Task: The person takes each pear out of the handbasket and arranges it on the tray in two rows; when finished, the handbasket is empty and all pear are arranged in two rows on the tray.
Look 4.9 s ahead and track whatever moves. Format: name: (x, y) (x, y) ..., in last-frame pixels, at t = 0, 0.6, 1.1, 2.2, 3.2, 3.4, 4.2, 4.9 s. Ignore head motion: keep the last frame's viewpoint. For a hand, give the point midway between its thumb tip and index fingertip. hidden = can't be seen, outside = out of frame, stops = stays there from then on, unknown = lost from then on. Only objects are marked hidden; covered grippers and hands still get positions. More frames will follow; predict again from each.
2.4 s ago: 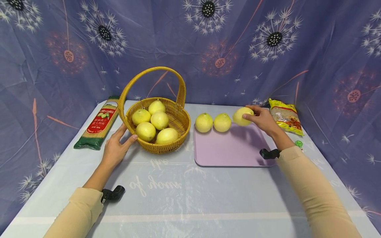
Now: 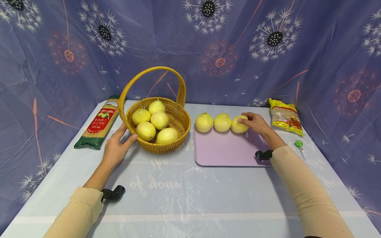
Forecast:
right hand: (241, 116) (240, 113) (234, 110) (197, 116) (171, 126) (168, 130) (164, 136) (163, 138)

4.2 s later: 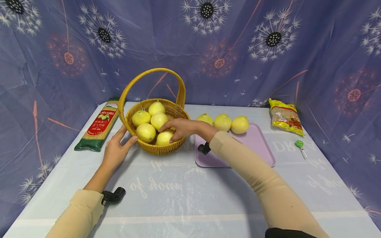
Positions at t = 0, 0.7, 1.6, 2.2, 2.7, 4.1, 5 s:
round yellow pear: (166, 138) (165, 138) (165, 138) (166, 137) (168, 133) (180, 118) (200, 111)
right hand: (164, 137) (162, 139) (162, 139) (163, 137) (165, 132) (180, 114) (201, 107)

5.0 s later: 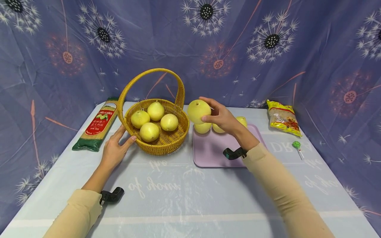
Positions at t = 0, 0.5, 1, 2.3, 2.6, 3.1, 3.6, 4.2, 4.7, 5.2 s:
round yellow pear: (199, 112) (213, 112) (228, 115) (255, 121) (259, 121) (258, 122) (256, 124) (255, 126) stops
right hand: (200, 107) (215, 107) (230, 113) (258, 118) (262, 117) (262, 119) (259, 120) stops

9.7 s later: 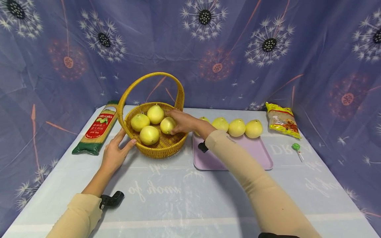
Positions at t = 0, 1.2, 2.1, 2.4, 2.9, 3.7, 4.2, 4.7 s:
round yellow pear: (168, 126) (167, 125) (166, 124) (166, 121) (174, 114) (191, 114) (200, 125) (205, 134)
right hand: (167, 123) (166, 127) (165, 124) (165, 120) (173, 112) (193, 111) (203, 123) (208, 132)

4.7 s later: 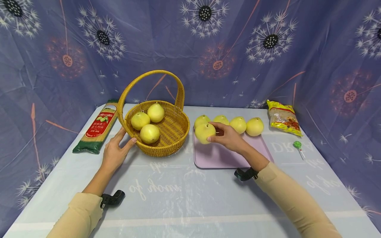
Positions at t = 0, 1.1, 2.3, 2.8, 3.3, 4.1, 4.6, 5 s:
round yellow pear: (205, 133) (206, 145) (205, 148) stops
right hand: (208, 131) (208, 142) (208, 146) (210, 141) (206, 133) (185, 125) (167, 120) (158, 121)

